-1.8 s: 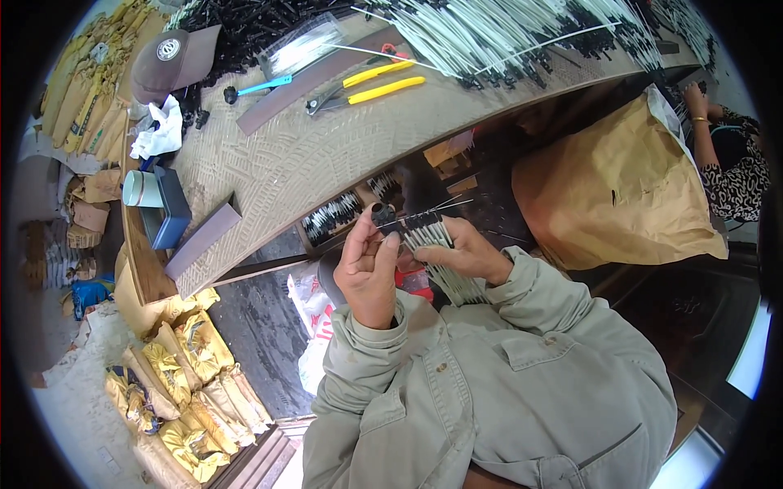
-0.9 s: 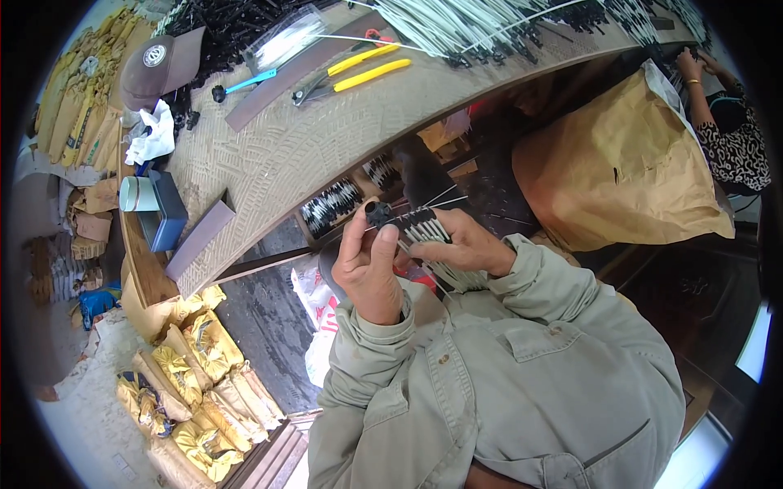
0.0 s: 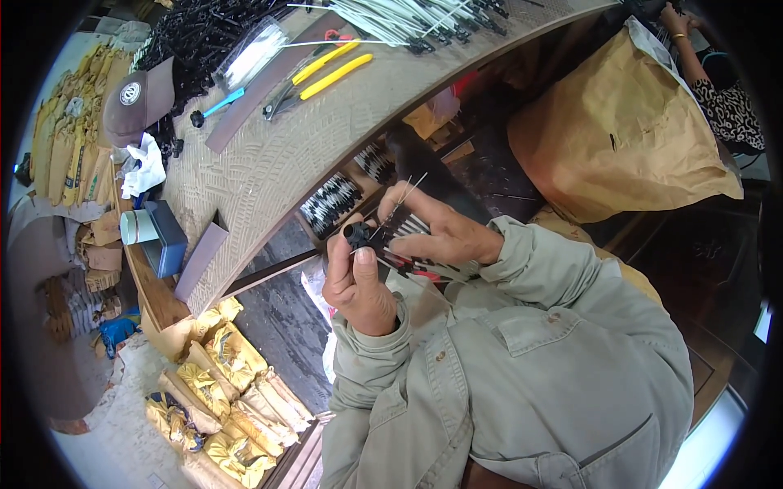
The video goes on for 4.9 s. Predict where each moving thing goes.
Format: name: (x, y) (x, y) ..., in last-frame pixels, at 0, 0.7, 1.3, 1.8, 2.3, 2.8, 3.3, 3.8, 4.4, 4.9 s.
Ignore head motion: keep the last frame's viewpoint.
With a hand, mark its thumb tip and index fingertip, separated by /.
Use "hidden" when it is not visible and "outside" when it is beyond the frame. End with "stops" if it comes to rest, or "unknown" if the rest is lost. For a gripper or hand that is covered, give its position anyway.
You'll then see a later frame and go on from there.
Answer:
umbrella rib bundle with black hub: (410, 238) (419, 245) (417, 255) (420, 279) (433, 286) (409, 236) (399, 252) (393, 241) (388, 240) (394, 237)
left hand: (363, 247)/(353, 223) (369, 263)/(371, 232) (366, 284)/(366, 243) (384, 304)/(390, 262) (395, 323)/(401, 278) (387, 259)/(366, 219) (361, 257)/(344, 229) (355, 251)/(341, 222) (350, 247)/(335, 222) (367, 248)/(348, 223)
right hand: (394, 250)/(384, 221) (404, 259)/(386, 237) (405, 274)/(406, 261) (416, 285)/(408, 269) (430, 302)/(410, 292) (392, 256)/(411, 241) (393, 287)/(385, 246) (389, 243)/(389, 232) stops

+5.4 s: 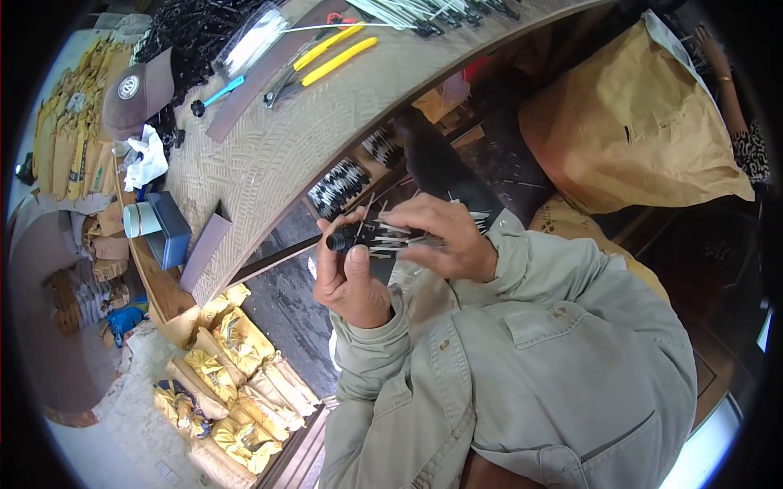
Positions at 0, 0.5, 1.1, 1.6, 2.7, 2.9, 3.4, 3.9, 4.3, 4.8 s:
umbrella rib bundle with black hub: (391, 238) (391, 239) (390, 240) (396, 247) (312, 364) (312, 367) (305, 365) (335, 333) (328, 326) (324, 325)
left hand: (357, 247)/(341, 217) (352, 248)/(339, 221) (368, 259)/(354, 224) (373, 267)/(360, 229) (295, 383)/(285, 365) (299, 382)/(290, 363) (310, 367)/(296, 357) (342, 322)/(315, 320) (348, 313)/(319, 313) (353, 310)/(322, 306)
right hand: (397, 257)/(390, 215) (394, 226)/(376, 216) (403, 254)/(398, 241) (401, 249)/(398, 236) (308, 358)/(301, 342) (308, 356)/(301, 340) (328, 348)/(320, 339) (362, 319)/(354, 309) (351, 301)/(342, 291) (319, 307)/(320, 302)

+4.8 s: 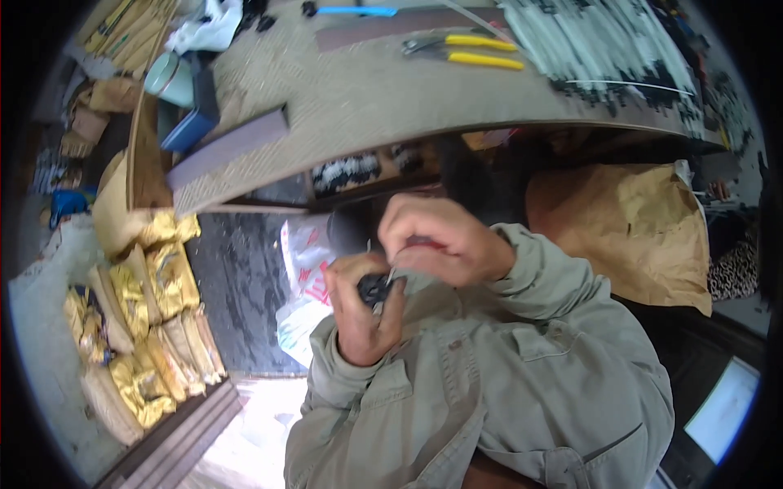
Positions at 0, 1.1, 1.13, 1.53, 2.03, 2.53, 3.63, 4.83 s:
umbrella rib bundle with black hub: (374, 287) (358, 290) (358, 290) (358, 289) (351, 285) (350, 292) (378, 330) (378, 318)
yellow-handled pliers: (465, 50) (435, 235) (434, 238) (429, 249) (422, 271) (422, 235) (462, 313) (456, 283)
left hand: (394, 284)/(376, 266) (380, 286)/(353, 257) (381, 286)/(354, 257) (382, 288)/(356, 259) (365, 280)/(344, 264) (366, 284)/(347, 275) (425, 358)/(408, 302) (430, 340)/(399, 287)
right hand: (396, 262)/(400, 258) (464, 228)/(439, 205) (462, 228)/(438, 205) (452, 227)/(431, 210) (438, 275)/(424, 262) (414, 200)/(408, 207) (496, 327)/(470, 313) (483, 283)/(464, 263)

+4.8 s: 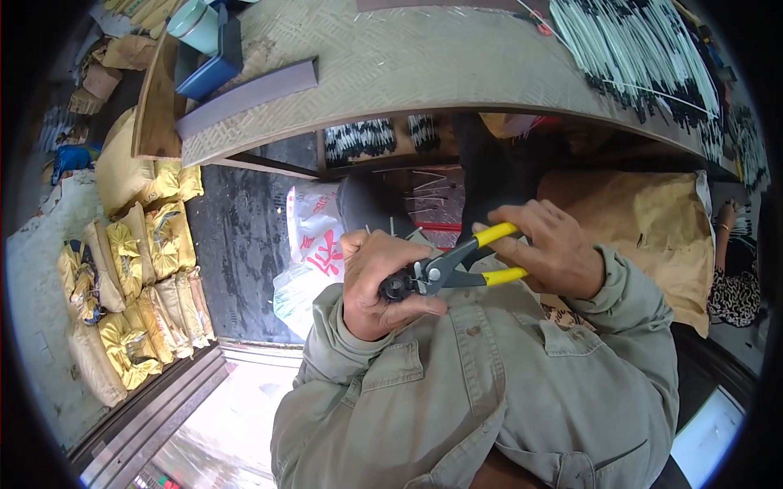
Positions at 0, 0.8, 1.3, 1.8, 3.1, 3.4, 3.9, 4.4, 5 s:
umbrella rib bundle with black hub: (398, 285) (396, 267) (399, 276) (362, 293) (353, 290) (368, 291) (363, 283) (351, 273) (346, 283)
yellow-handled pliers: (480, 259) (400, 203) (409, 215) (446, 212) (431, 258) (401, 195) (403, 240) (446, 219) (431, 235)
left hand: (450, 315)/(425, 253) (398, 382)/(300, 231) (449, 298)/(369, 215) (404, 282)/(385, 266) (396, 278)/(368, 261) (404, 279)/(383, 264) (397, 274)/(377, 256) (389, 262)/(369, 251) (384, 271)/(366, 261)
right hand: (506, 263)/(491, 239) (405, 248)/(396, 238) (405, 259)/(398, 244) (430, 251)/(414, 236) (446, 252)/(444, 243) (399, 261)/(388, 252) (397, 272)/(398, 260) (443, 202)/(437, 196) (422, 216)/(424, 200)

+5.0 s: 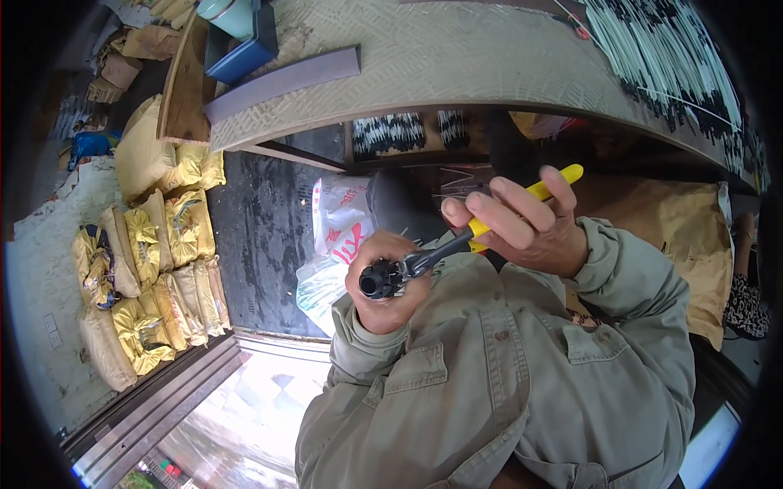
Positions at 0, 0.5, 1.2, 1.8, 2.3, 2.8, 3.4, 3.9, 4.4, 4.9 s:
umbrella rib bundle with black hub: (385, 278) (413, 311) (405, 283) (411, 282) (409, 270) (419, 275) (409, 271) (405, 275) (413, 283) (418, 276)
yellow-handled pliers: (480, 232) (500, 294) (496, 264) (495, 255) (489, 243) (512, 247) (481, 267) (504, 259) (501, 265) (506, 258)
left hand: (425, 267)/(408, 256) (452, 338)/(442, 280) (449, 320)/(429, 255) (463, 310)/(435, 249) (465, 292)/(430, 241) (465, 304)/(441, 254) (458, 306)/(430, 253) (453, 314)/(426, 254) (463, 318)/(430, 258) (424, 312)/(423, 245)
right hand: (469, 212)/(475, 196) (518, 297)/(507, 304) (532, 288)/(508, 241) (536, 262)/(520, 237) (527, 246)/(525, 230) (544, 274)/(537, 248) (496, 282)/(493, 264) (524, 287)/(524, 273) (526, 284)/(519, 263) (529, 281)/(523, 263)

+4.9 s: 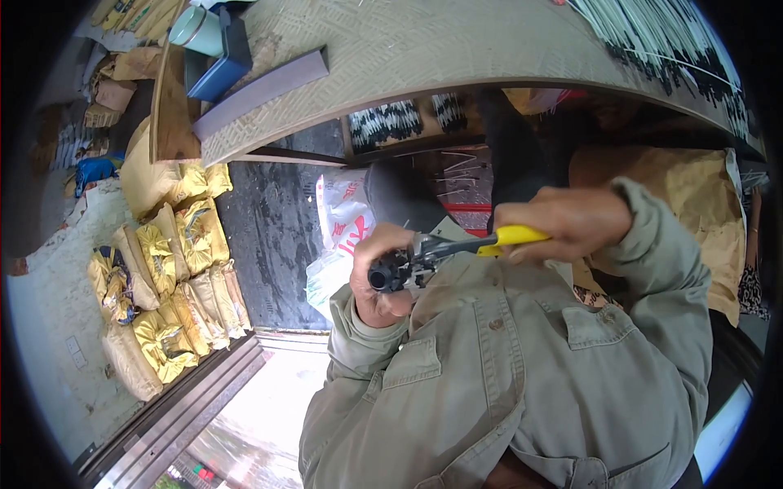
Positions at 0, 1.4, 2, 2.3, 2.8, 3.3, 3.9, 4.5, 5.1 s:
umbrella rib bundle with black hub: (396, 269) (329, 249) (420, 258) (420, 274) (450, 232) (477, 262) (483, 301) (472, 273) (471, 280)
yellow-handled pliers: (487, 243) (476, 101) (475, 32) stops
single folded white umbrella rib: hidden hidden hidden hidden hidden hidden (344, 223) (390, 265) (396, 278)
left hand: (401, 304)/(402, 237) (268, 277)/(287, 223) (310, 240)/(335, 217) (354, 223)/(380, 207) (417, 246)/(426, 231) (445, 269)/(444, 260) (365, 225)/(372, 228) (432, 257)/(429, 238) (434, 257)/(430, 239)
right hand: (513, 266)/(507, 248) (501, 129)/(503, 92) (396, 233)/(370, 194) (414, 274)/(400, 255) (443, 236)/(434, 234) (471, 278)/(469, 258) (484, 320)/(480, 306) (449, 264)/(460, 260) (447, 266)/(458, 261)

